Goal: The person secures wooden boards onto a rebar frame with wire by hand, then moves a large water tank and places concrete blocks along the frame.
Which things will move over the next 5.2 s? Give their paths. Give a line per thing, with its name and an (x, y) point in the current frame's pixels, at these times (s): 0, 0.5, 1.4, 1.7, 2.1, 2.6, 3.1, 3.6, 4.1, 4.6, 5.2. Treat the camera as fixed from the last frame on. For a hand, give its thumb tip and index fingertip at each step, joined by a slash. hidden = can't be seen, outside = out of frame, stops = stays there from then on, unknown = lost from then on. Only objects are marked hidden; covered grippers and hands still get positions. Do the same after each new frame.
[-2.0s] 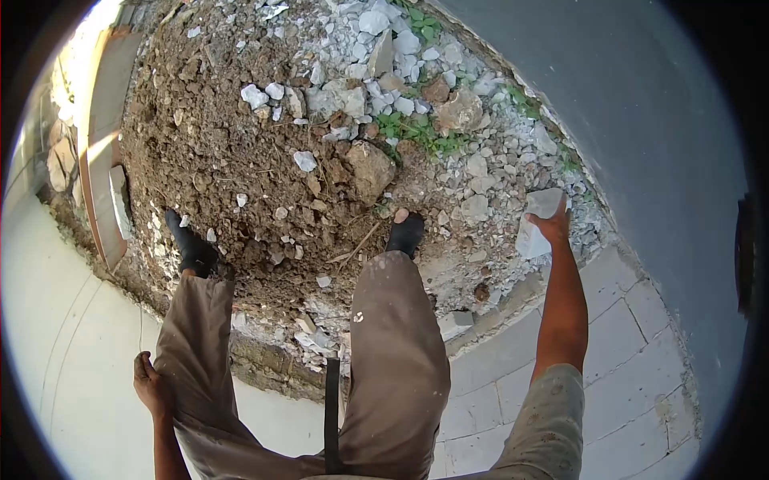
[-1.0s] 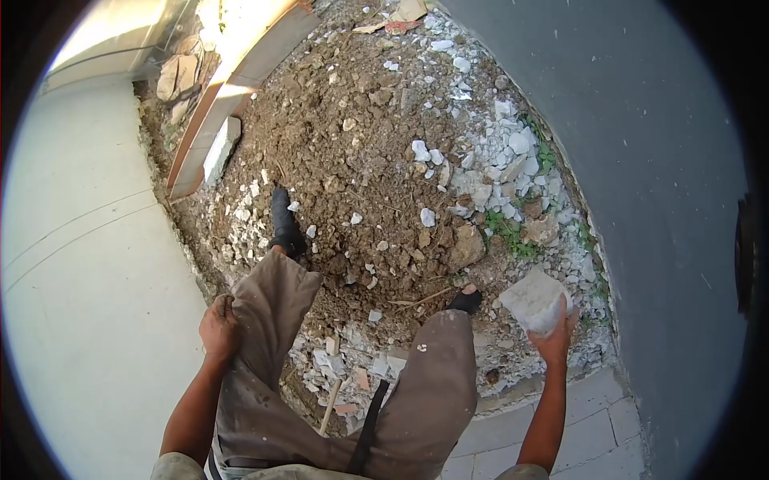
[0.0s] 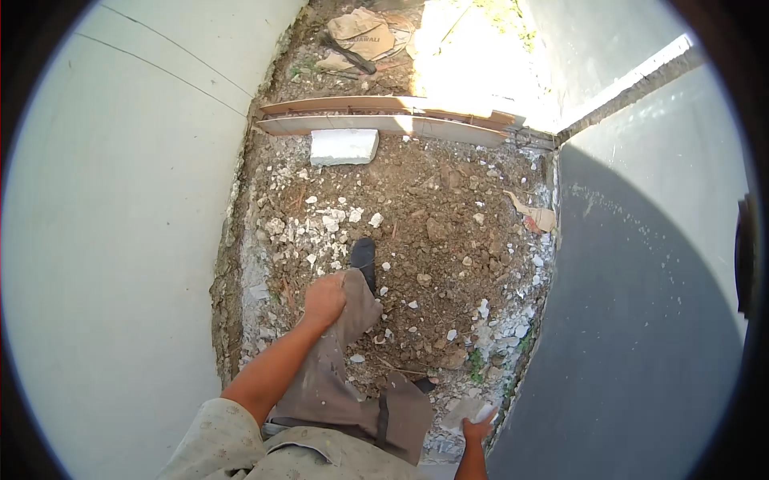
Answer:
small white concrete block: (467, 414) (484, 375) (480, 201) (479, 197) (424, 126) (349, 76) (335, 98) stops
thin bent tie wire: hidden hidden hidden (47, 110) (51, 118) (56, 96) (54, 108) hidden hidden hidden hidden
left hand: (339, 287)/(341, 283) (176, 169)/(183, 173) unknown
right hand: (465, 422)/(499, 409) (441, 383)/(491, 368) (455, 131)/(493, 104) (432, 121)/(475, 97) (365, 52)/(379, 21) (318, 27)/(332, 9) (381, 76)/(395, 66) (358, 46)/(365, 50) (303, 21)/(311, 23) (318, 27)/(321, 31) (287, 20)/(293, 23)

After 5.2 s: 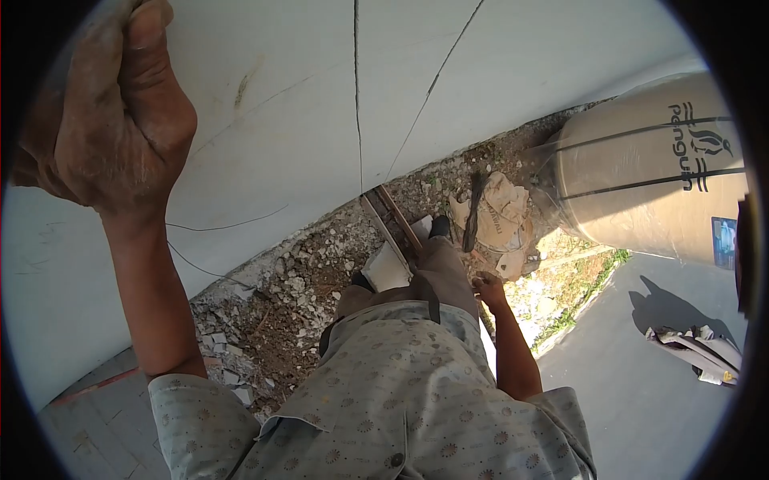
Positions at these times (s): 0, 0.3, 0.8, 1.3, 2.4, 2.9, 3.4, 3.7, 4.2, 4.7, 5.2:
thin bent tie wire: (169, 230) (167, 255) (197, 258) (201, 268) (148, 201) (155, 207) hidden hidden hidden hidden hidden
left hand: (156, 15)/(151, 7) (148, 16)/(141, 15) outside/(164, 9) (186, 6)/(166, 22) outside/(126, 5) outside/(127, 0) (485, 373)/(478, 367) (499, 411)/(494, 409) (511, 424)/(507, 418) (527, 416)/(524, 411) (574, 367)/(570, 363)
right hand: (475, 280)/(474, 277) (463, 319)/(463, 314) (425, 364)/(428, 362) (439, 365)/(439, 360) (448, 405)/(448, 402) (455, 410)/(454, 407) (479, 423)/(485, 417) (494, 423)/(499, 414) (502, 433)/(503, 428) (524, 433)/(525, 429) (574, 387)/(574, 383)

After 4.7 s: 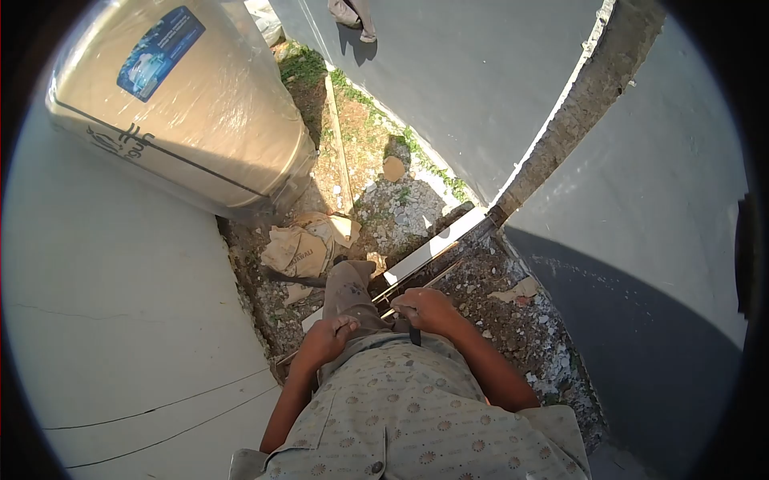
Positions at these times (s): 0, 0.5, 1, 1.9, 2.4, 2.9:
left hand: (351, 326)/(353, 323) (316, 236)/(320, 237) (277, 141)/(285, 145) (284, 49)/(288, 52) (272, 36)/(276, 37) (256, 33)/(259, 34)
right hand: (399, 310)/(395, 307) (355, 212)/(354, 211) (296, 130)/(301, 131) (294, 40)/(295, 42) (269, 26)/(267, 30) (254, 27)/(250, 30)

